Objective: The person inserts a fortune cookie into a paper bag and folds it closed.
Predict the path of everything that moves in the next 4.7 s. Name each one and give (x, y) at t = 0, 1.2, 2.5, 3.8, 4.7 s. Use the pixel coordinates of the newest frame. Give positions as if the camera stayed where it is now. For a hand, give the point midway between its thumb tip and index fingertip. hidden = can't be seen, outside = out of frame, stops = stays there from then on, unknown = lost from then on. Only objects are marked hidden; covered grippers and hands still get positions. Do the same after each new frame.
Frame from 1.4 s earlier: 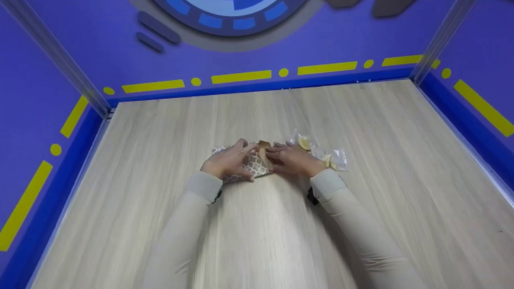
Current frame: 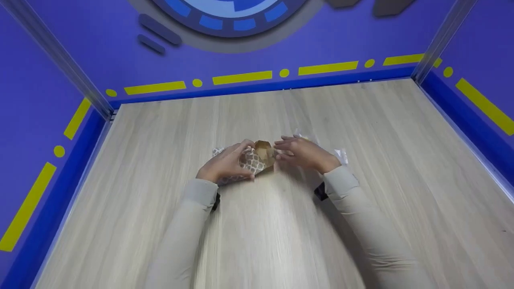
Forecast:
fortune cookie in clear wrapper: (337, 157) (337, 157) (329, 162) (328, 156) (322, 147)
right hand: (278, 156) (320, 136) (341, 156) (341, 148) (336, 138)

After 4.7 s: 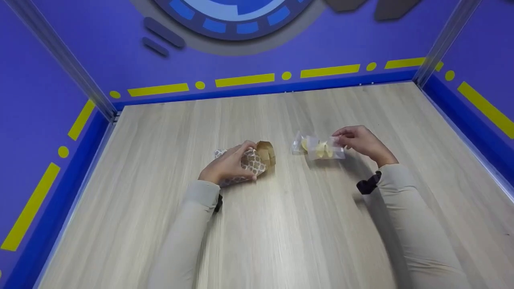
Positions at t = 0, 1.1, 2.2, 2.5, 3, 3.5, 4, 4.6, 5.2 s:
fortune cookie in clear wrapper: (324, 149) (305, 145) (284, 149) (281, 151) (277, 154) (275, 157) (270, 159) (265, 162) (266, 162)
right hand: (338, 140) (316, 135) (295, 139) (291, 141) (286, 145) (284, 148) (276, 150) (268, 153) (275, 150)

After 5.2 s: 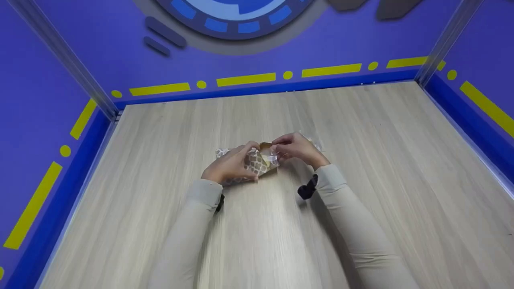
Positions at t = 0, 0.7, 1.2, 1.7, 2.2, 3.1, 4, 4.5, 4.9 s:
right hand: (276, 150) (274, 150) (274, 145) (273, 143) (271, 143) (265, 144) (276, 143) (292, 136) (304, 134)

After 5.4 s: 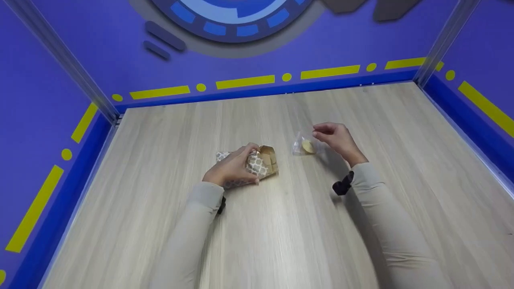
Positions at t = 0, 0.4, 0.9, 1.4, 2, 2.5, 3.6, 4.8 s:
fortune cookie in clear wrapper: (307, 145) (307, 145) (307, 145) (306, 145) (306, 145) (305, 146) (295, 151) (278, 159)
right hand: (316, 134) (322, 136) (322, 141) (320, 144) (320, 146) (320, 143) (308, 145) (290, 152)

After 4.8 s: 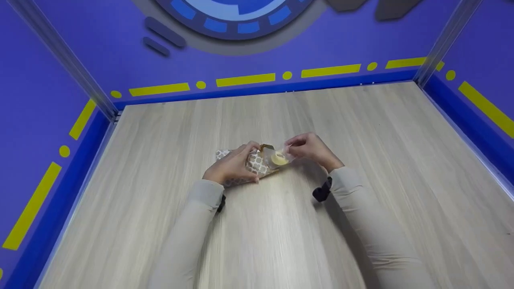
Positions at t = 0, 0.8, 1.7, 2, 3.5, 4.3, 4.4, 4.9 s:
fortune cookie in clear wrapper: (279, 158) (272, 161) (269, 161) (269, 161) (267, 161) hidden hidden hidden
right hand: (290, 151) (280, 156) (278, 156) (277, 157) (275, 156) (273, 151) (272, 151) (269, 150)

